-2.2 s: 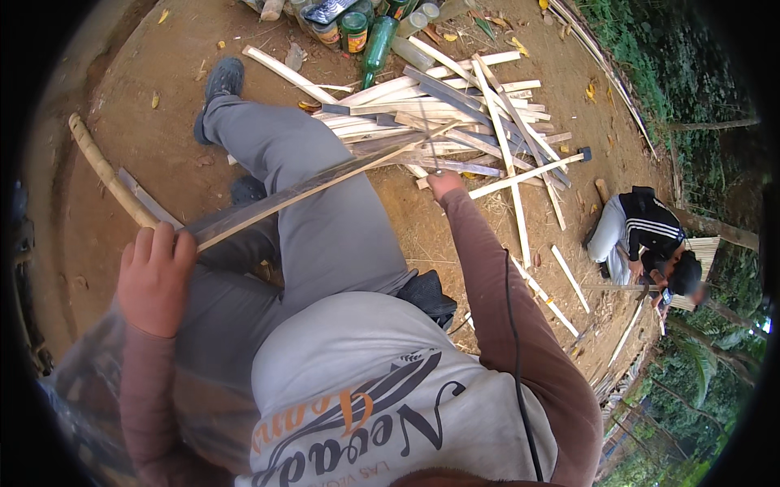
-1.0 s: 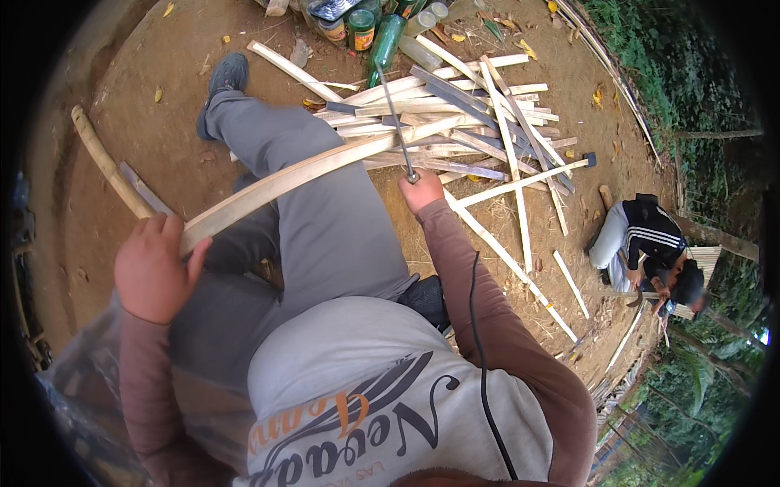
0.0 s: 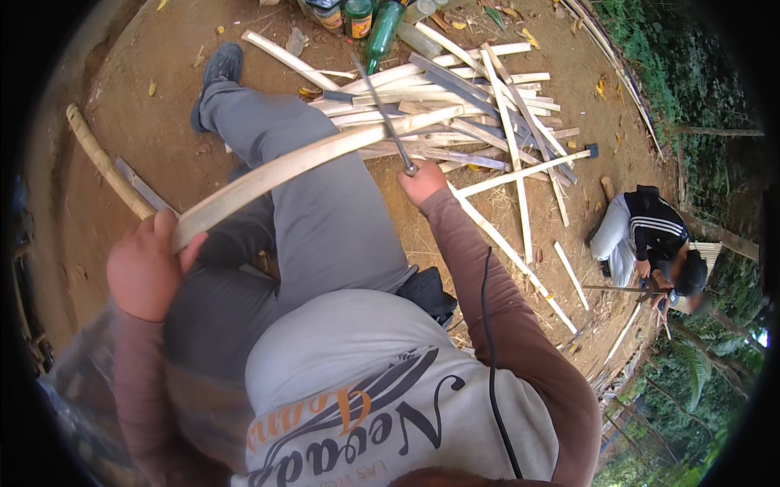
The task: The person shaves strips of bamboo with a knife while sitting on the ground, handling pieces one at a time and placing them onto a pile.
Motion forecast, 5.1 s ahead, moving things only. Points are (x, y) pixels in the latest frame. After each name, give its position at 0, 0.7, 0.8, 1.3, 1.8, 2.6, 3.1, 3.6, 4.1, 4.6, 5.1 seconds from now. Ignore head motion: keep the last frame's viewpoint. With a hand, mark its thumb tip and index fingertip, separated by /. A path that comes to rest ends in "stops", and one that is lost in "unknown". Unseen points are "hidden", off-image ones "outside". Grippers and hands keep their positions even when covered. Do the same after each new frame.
long flat bamboo strip: (292, 166) (294, 160) (296, 158) (265, 186) (271, 177) (307, 234) (312, 228) (310, 231) (302, 234) (298, 238) (293, 236)
long knife: (389, 122) (414, 113) (424, 119) (445, 144) (452, 144) (424, 168) (404, 160) (474, 154) (436, 152) (443, 145) (434, 179)
left hand: (198, 232)/(166, 223) (192, 231)/(162, 223) (189, 229)/(159, 221) (136, 279)/(105, 272) (134, 261)/(100, 253) (167, 332)/(137, 329) (194, 337)/(160, 338) (185, 335)/(154, 334) (178, 339)/(152, 337) (176, 343)/(148, 341) (157, 362)/(134, 352)
right hand: (408, 170)/(412, 170) (419, 157)/(420, 162) (425, 161)/(428, 168) (432, 185)/(436, 193) (439, 179)/(441, 184) (433, 215)/(441, 218) (431, 201)/(437, 203) (462, 192)/(467, 195) (446, 188)/(450, 188) (456, 186)/(461, 188) (431, 207)/(436, 211)

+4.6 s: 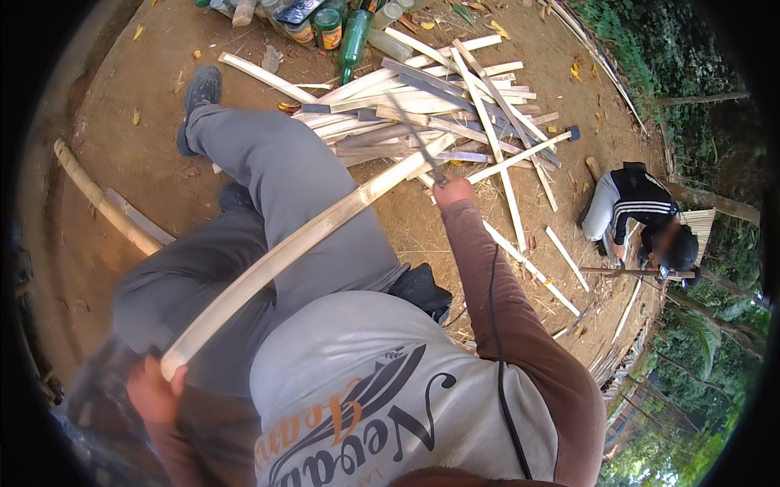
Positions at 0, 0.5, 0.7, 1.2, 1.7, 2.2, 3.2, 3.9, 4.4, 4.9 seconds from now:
long flat bamboo strip: (290, 250) (285, 249) (283, 247) (291, 239) (289, 236) (286, 246) (258, 247) stops
long knife: (420, 144) (416, 178) (442, 152) (477, 153) (394, 135) (438, 129) (461, 125) (428, 128) (444, 126) (459, 144)
left hand: (184, 364)/(156, 364) (167, 385)/(144, 377) (172, 365)/(129, 333) (270, 276)/(242, 278) (275, 270)/(248, 274) (274, 275)/(245, 279) (230, 291)/(200, 286) (239, 283)/(205, 288) stops
right hand: (438, 182)/(443, 183) (416, 205)/(422, 209) (428, 183)/(435, 191) (447, 181)/(448, 190) (413, 178)/(419, 183) (432, 166)/(439, 168) (454, 166)/(461, 169) (428, 171)/(434, 174) (438, 169)/(442, 173) (441, 185)/(441, 196)

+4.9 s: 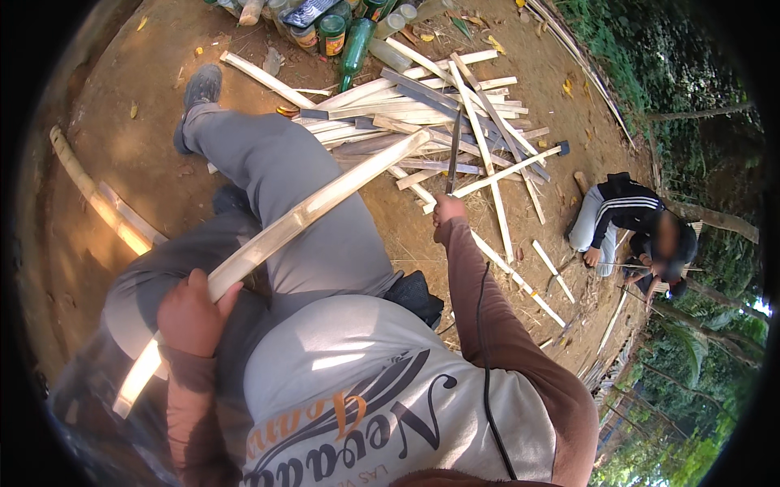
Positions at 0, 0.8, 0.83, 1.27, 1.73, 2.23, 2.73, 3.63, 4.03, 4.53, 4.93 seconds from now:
long knife: (455, 156) (385, 147) (368, 151) (419, 139) (440, 134) (388, 167) (392, 148) (421, 133) (418, 130) (422, 124) (408, 134)
left hand: (237, 284)/(203, 290) (240, 281)/(208, 288) (240, 282)/(207, 290) (239, 283)/(207, 291) (236, 290)/(204, 296) (241, 294)/(216, 300) (243, 303)/(221, 308) (252, 291)/(228, 292) stops
right hand: (435, 195)/(434, 206) (399, 191)/(406, 195) (393, 194)/(401, 197) (417, 177)/(422, 180) (430, 176)/(432, 184) (412, 208)/(421, 210) (415, 194)/(423, 197) (427, 171)/(433, 173) (422, 168)/(429, 172) (431, 162)/(437, 165) (431, 169)/(437, 171)

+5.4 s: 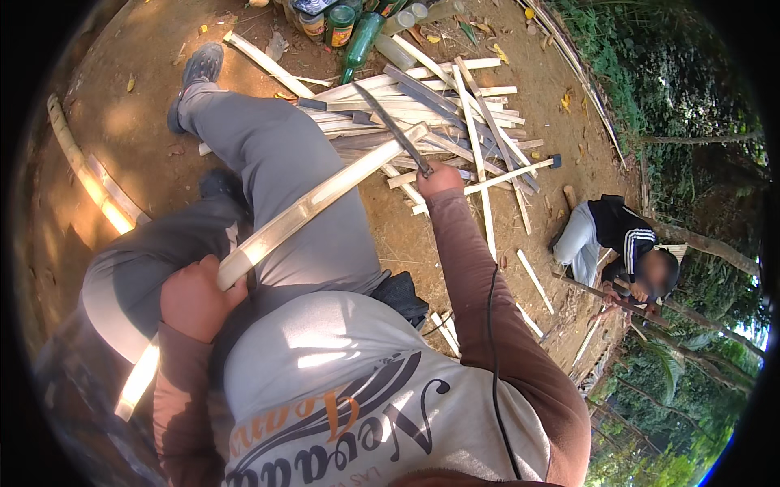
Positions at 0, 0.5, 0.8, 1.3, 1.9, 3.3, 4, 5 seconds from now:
long flat bamboo strip: (258, 245) (261, 244) (275, 251) (276, 257) (257, 229) (264, 215) (267, 217) (261, 221)
long knife: (396, 133) (460, 145) (400, 145) (442, 123) (454, 124) (389, 124) (440, 122) (395, 125)
left hand: (240, 279)/(215, 280) (236, 280)/(213, 277) (241, 290)/(228, 294) (230, 294)/(229, 297) (229, 264)/(207, 269) (234, 242)/(221, 246) (239, 244)/(226, 247) (241, 244)/(227, 247)
right hand: (421, 170)/(426, 170) (448, 181)/(455, 187) (426, 187)/(434, 188) (440, 164)/(448, 168) (431, 172)/(431, 182) (393, 171)/(398, 175) (423, 163)/(427, 167) (397, 178)/(402, 181)

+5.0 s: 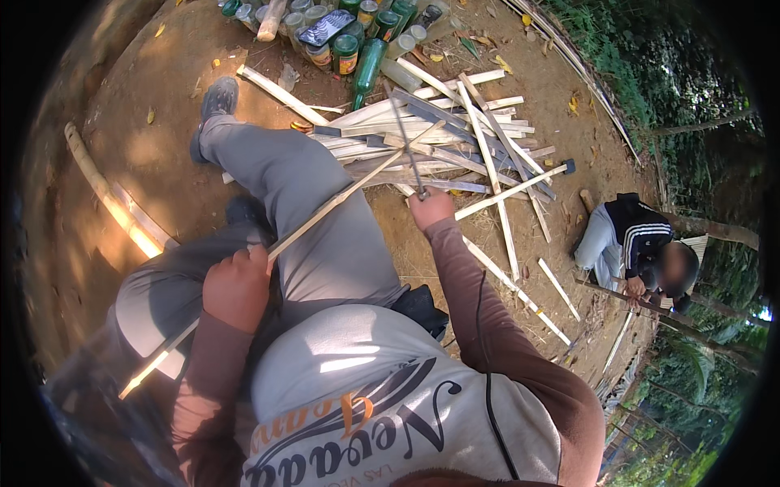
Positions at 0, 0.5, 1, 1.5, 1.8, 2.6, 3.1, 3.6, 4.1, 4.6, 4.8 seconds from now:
long flat bamboo strip: (285, 242) (286, 244) (290, 241) (277, 239) (266, 239) (296, 231) (299, 240) (304, 237) (296, 240) stops
long knife: (407, 146) (360, 168) (471, 202) (475, 329) (488, 339) (390, 158) (402, 163) (442, 155) (395, 160) (400, 159) (389, 155)
left hand: (267, 263)/(254, 267) (271, 261)/(256, 266) (271, 260)/(255, 265) (260, 261)/(239, 268) (248, 257)/(227, 263) (290, 243)/(272, 246) (300, 251)/(281, 252) (302, 249)/(284, 249) (294, 253)/(273, 256) stops
right hand: (413, 196)/(418, 199) (383, 212)/(390, 211) (480, 259)/(485, 265) (493, 380)/(505, 373) (503, 384)/(512, 379) (415, 203)/(425, 203) (421, 201)/(428, 202) (446, 190)/(451, 193) (417, 197)/(423, 199) (417, 200)/(423, 201) (411, 201)/(416, 200)

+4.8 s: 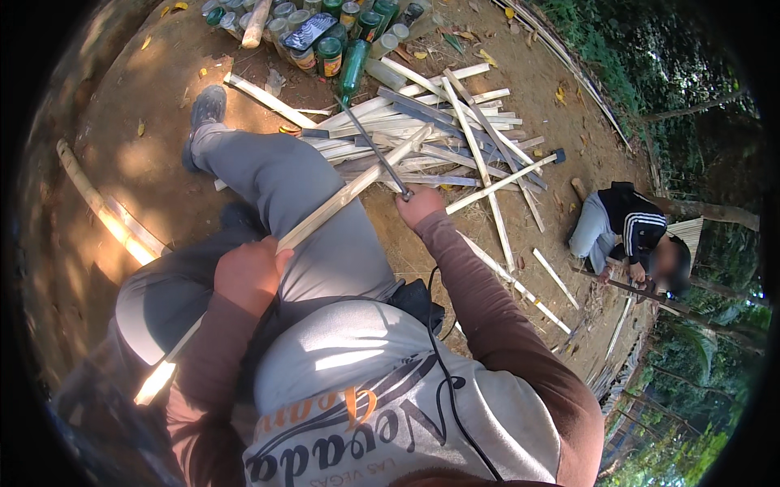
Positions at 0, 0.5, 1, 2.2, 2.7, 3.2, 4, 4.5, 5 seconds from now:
long flat bamboo strip: (290, 240) (287, 241) (294, 235) (279, 244) (271, 250) (270, 246) (292, 241) stops
long knife: (378, 153) (405, 146) (455, 167) (419, 159) (387, 156) (404, 211) (423, 165) (362, 181) (350, 180)
left hand: (291, 253)/(271, 256) (288, 254)/(268, 256) (291, 248)/(271, 249) (276, 267)/(239, 267) (270, 269)/(235, 270) (270, 267)/(235, 266) (306, 250)/(271, 252) (309, 247)/(278, 249) (312, 246)/(280, 248)
right hand: (402, 198)/(407, 197) (414, 188)/(422, 193) (448, 189)/(453, 192) (427, 200)/(430, 201) (414, 191)/(422, 191) (409, 231)/(417, 234) (413, 221)/(416, 230) (388, 221)/(395, 223) (386, 217)/(392, 217)

